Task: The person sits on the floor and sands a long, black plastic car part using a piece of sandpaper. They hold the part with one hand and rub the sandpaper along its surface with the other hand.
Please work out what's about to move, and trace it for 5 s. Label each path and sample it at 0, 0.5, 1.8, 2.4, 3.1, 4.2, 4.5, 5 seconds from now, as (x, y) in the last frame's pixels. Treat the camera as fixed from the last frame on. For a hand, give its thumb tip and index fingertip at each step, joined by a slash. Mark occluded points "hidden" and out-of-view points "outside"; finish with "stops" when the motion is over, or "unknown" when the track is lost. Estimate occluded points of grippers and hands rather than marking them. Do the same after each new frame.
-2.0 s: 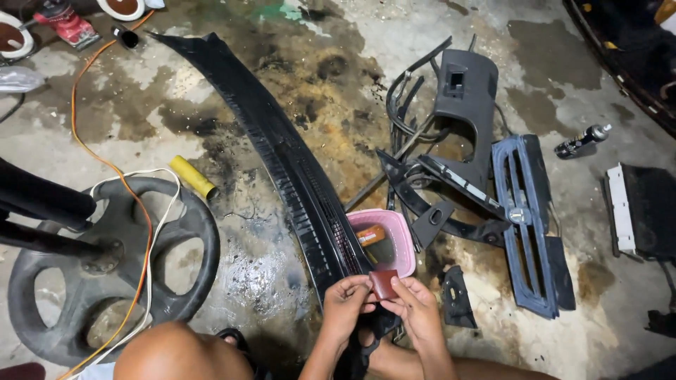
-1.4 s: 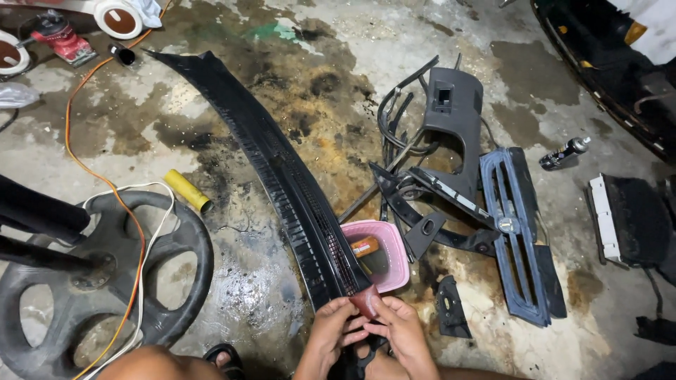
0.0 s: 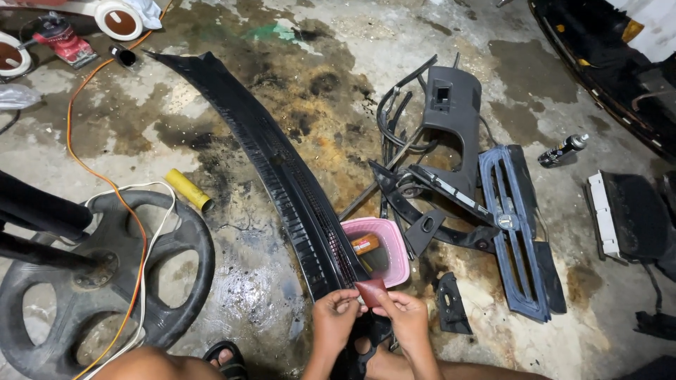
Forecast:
small reddish-brown sandpaper piece: (371, 292) (376, 297) (379, 292) (378, 293) (377, 298) (372, 315) (374, 315) (377, 307)
left hand: (356, 301)/(359, 294) (362, 306)/(368, 303) (376, 306)/(368, 302) (377, 307)/(370, 303) (376, 309)/(358, 309) (370, 308)/(373, 298) (366, 302)/(371, 293) (364, 306)/(371, 294)
right hand: (379, 294)/(377, 292) (382, 296)/(380, 302) (385, 298)/(390, 295) (386, 297)/(389, 298) (385, 303)/(402, 303) (379, 304)/(376, 297) (385, 299)/(376, 298) (375, 307)/(376, 296)

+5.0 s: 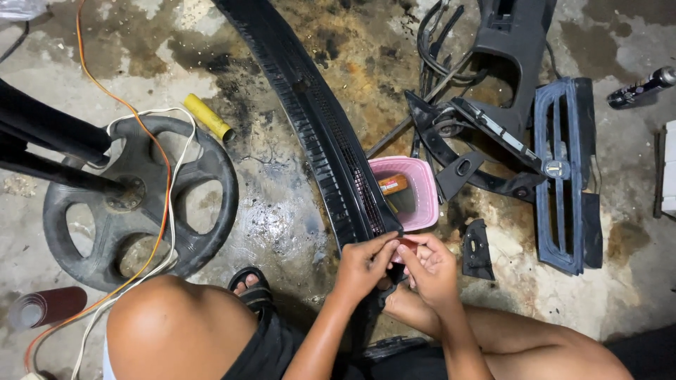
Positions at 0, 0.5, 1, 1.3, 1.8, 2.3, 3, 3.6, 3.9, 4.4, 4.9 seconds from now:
small reddish-brown sandpaper piece: (405, 247) (404, 249) (408, 244) (407, 244) (406, 243) (406, 244) (408, 247) (388, 262) (387, 245) (409, 206) (402, 214)
left hand: (391, 246)/(399, 234) (397, 243)/(403, 249) (393, 242)/(396, 235) (392, 245)/(398, 236) (393, 248)/(388, 224) (388, 245)/(387, 223) (344, 221)/(343, 207) (375, 256)/(377, 246) (362, 244)/(362, 246) (353, 264)/(341, 247) (353, 254)/(347, 243)
right hand: (402, 247)/(404, 236) (414, 244)/(408, 243) (414, 244)/(417, 241) (416, 243)/(419, 240) (411, 245)/(415, 241) (414, 244)/(417, 240) (417, 246)/(418, 242) (395, 255)/(392, 250) (397, 239)/(397, 235) (408, 205)/(410, 203) (403, 208)/(404, 205)

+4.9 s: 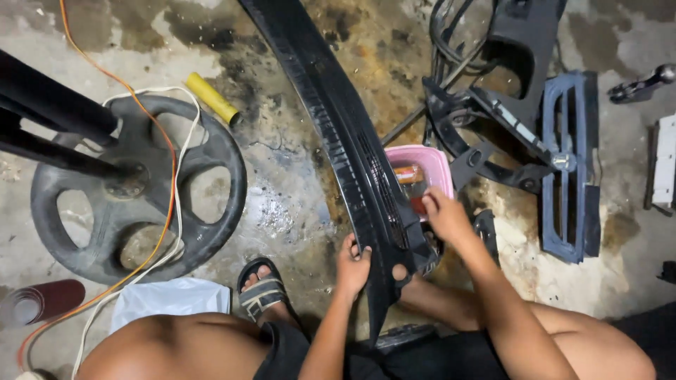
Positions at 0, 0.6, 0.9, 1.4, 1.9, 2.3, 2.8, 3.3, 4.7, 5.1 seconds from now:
small reddish-brown sandpaper piece: (419, 205) (395, 219) (373, 238) (370, 239) (369, 240) (364, 239) (367, 240) (366, 237) stops
left hand: (367, 245)/(360, 233) (369, 244)/(363, 231) (374, 244)/(368, 233) (381, 255)/(372, 239) (377, 256)/(369, 243) (378, 261)/(369, 242) (372, 250)/(369, 239) (366, 244)/(372, 243) (369, 263)/(375, 232) (361, 241)/(372, 232)
right hand: (421, 199)/(421, 196) (394, 229)/(394, 227) (371, 243)/(370, 235) (374, 254)/(367, 237) (366, 248)/(366, 233) (368, 247)/(364, 234) (369, 250)/(365, 239) (375, 249)/(364, 242) (368, 252)/(364, 232) (378, 242)/(365, 232)

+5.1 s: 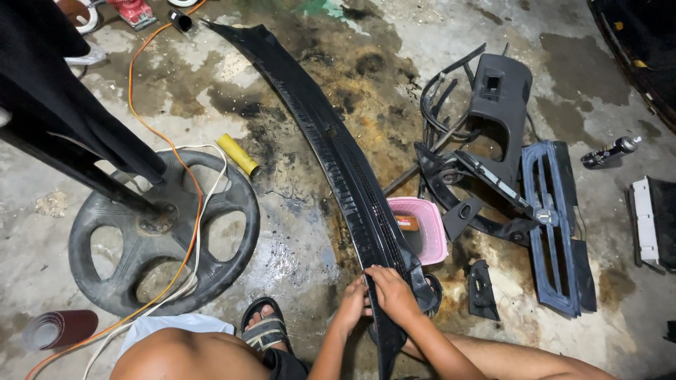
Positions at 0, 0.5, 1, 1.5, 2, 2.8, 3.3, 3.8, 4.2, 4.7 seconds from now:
left hand: (363, 281)/(373, 274) (371, 269)/(378, 285) (369, 271)/(368, 291) (369, 271)/(365, 291) (369, 271)/(379, 284) (367, 270)/(368, 290) (367, 271)/(375, 285) (367, 269)/(374, 286) (365, 271)/(372, 284) (374, 298)/(382, 272)
right hand: (378, 282)/(366, 271) (374, 285)/(382, 284) (378, 288)/(381, 281) (377, 287)/(375, 287) (377, 289)/(378, 279) (380, 289)/(372, 278) (373, 286)/(371, 278) (376, 285)/(370, 273) stops

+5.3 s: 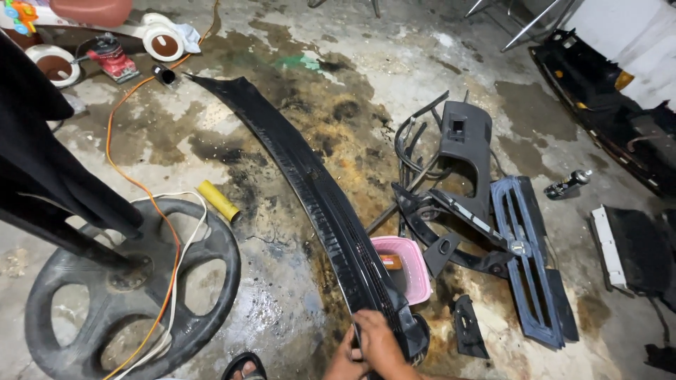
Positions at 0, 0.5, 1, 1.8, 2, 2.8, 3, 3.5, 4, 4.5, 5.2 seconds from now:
small reddish-brown sandpaper piece: hidden hidden hidden hidden hidden hidden (372, 306) (369, 316) (364, 326) stops
left hand: (378, 362)/(356, 321) (373, 359)/(358, 322) (372, 357)/(362, 323) (367, 365)/(357, 321) (371, 360)/(359, 324) (366, 365)/(354, 321) (371, 362)/(358, 321) (352, 327)/(344, 317) (357, 322)/(357, 317) (353, 326)/(355, 321) (363, 322)/(360, 317)
right hand: (366, 329)/(352, 316) (361, 330)/(350, 319) (354, 330)/(346, 320) (362, 324)/(351, 319) (355, 333)/(345, 320) (364, 320)/(353, 315) (373, 309)/(366, 301) (374, 311)/(373, 306) (364, 319)/(369, 321) (367, 322)/(378, 318) (379, 313)/(375, 312)

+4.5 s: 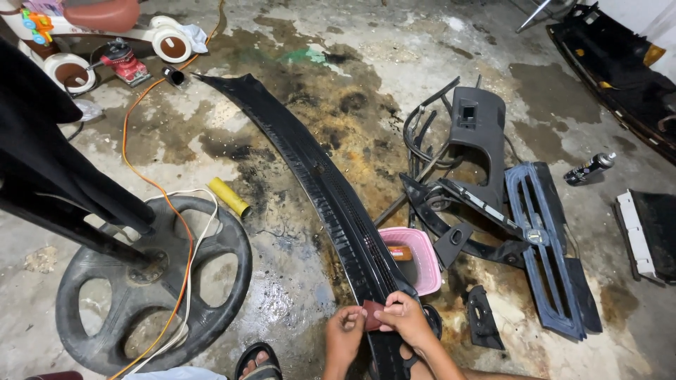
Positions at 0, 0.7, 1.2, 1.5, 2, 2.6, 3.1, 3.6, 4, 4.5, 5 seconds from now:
small reddish-brown sandpaper piece: (373, 315) (377, 314) (378, 313) (373, 310) (375, 311) (376, 319) (379, 314) (382, 317) (388, 328) (365, 306) (364, 301)
left hand: (362, 316)/(363, 311) (372, 313)/(369, 307) (375, 313)/(371, 306) (373, 311)/(367, 305) (373, 312)/(367, 305) (373, 308)/(371, 306) (376, 311)/(372, 304) (377, 316)/(374, 307) (377, 321)/(374, 312) (389, 354)/(378, 325) (388, 355)/(379, 328)
right hand: (376, 313)/(388, 309) (388, 303)/(384, 303) (384, 311)/(385, 302) (384, 312)/(391, 298) (382, 315)/(385, 314) (381, 320)/(389, 322) (388, 317)/(391, 300) (387, 321)/(387, 308) (386, 330)/(382, 316) (376, 314)/(363, 309) (377, 308)/(361, 306)

